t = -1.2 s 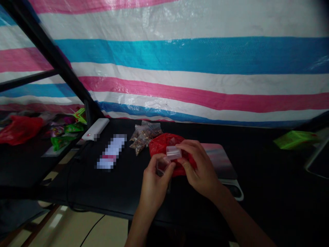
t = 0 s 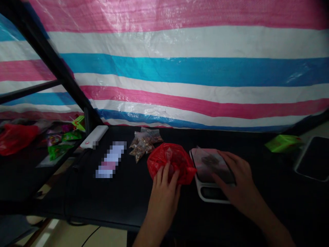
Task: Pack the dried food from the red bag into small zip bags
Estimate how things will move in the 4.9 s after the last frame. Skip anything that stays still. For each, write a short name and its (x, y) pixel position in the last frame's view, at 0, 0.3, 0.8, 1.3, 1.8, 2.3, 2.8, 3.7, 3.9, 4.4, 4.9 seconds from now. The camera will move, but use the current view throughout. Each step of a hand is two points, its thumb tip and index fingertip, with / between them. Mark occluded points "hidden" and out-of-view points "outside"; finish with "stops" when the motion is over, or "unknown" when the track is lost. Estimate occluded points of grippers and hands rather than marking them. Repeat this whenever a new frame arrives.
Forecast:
small clear zip bag of dried food: (210, 161) (210, 161) (210, 161) (210, 161) (211, 151) (182, 146) (184, 147) (184, 148) (185, 149) (186, 150) (141, 137)
left hand: (175, 184)/(179, 170) (185, 176)/(185, 164) (182, 157)/(184, 154) (173, 149)/(177, 152) (182, 147)/(185, 145) (176, 137)/(180, 141) (177, 141)/(179, 145) (179, 146)/(182, 147) (181, 147)/(184, 147) (184, 149)/(188, 148) (142, 135)/(141, 133)
right hand: (214, 174)/(216, 155) (208, 186)/(211, 164) (256, 174)/(253, 169) (216, 149)/(212, 144) (208, 152)/(207, 144) (188, 144)/(186, 141) (191, 143)/(188, 145) (188, 145)/(188, 149) (188, 146)/(186, 148) (191, 146)/(188, 147) (171, 136)/(169, 133)

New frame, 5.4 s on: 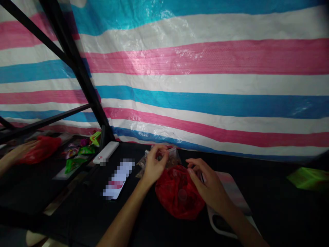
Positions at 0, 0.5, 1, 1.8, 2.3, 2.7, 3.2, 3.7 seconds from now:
small clear zip bag of dried food: (170, 156) (184, 170) (184, 163) (188, 168) (186, 169) (186, 173) (182, 177) (182, 172)
left hand: (167, 151)/(167, 150) (184, 166)/(185, 164) (188, 166)/(187, 170) (182, 167)/(181, 174) (177, 164)/(178, 171) (171, 178)/(175, 173) (167, 171)/(174, 165) (175, 175)/(183, 164)
right hand: (189, 168)/(184, 161) (191, 168)/(187, 166) (188, 167)/(185, 167) (193, 166)/(195, 170) (192, 162)/(190, 156) (186, 175)/(184, 160) (189, 176)/(178, 166) (188, 172)/(181, 164)

